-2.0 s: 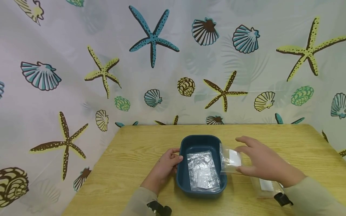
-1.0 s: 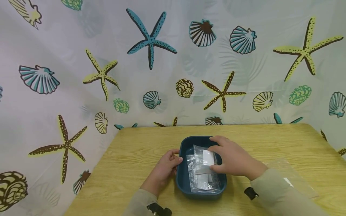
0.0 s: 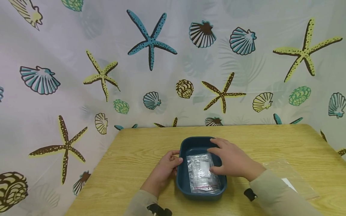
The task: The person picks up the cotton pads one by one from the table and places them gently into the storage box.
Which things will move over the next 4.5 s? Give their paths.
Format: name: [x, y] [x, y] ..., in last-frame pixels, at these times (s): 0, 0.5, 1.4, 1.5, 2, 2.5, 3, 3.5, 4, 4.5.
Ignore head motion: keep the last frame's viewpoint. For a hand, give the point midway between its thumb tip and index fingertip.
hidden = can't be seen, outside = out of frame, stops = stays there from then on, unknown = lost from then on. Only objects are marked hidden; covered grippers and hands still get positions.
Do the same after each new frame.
clear zip bag with white cotton pad: [264, 185] [264, 185] [264, 185] [264, 185] [261, 180] [260, 178] [256, 174] [241, 164] [227, 159] [217, 158]
right hand: [197, 154] [211, 156] [245, 171] [246, 173] [243, 174] [242, 173] [238, 169] [226, 160] [215, 157] [206, 155]

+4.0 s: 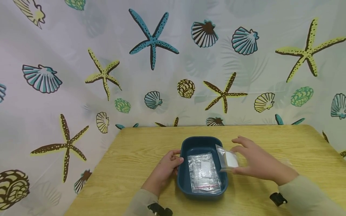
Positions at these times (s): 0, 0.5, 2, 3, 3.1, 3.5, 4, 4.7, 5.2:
clear zip bag with white cotton pad: [229, 160] [218, 158] [205, 169] stops
right hand: [216, 157] [208, 155] [196, 156] [220, 157] [223, 157] [237, 159] [250, 165] [262, 175] [264, 178]

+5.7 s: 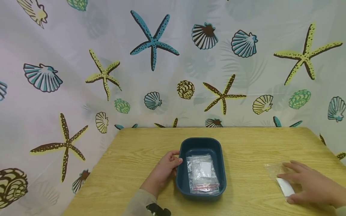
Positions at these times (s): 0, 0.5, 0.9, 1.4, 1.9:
larger clear bag with white cotton pad: [287, 182] [284, 180] [280, 176] stops

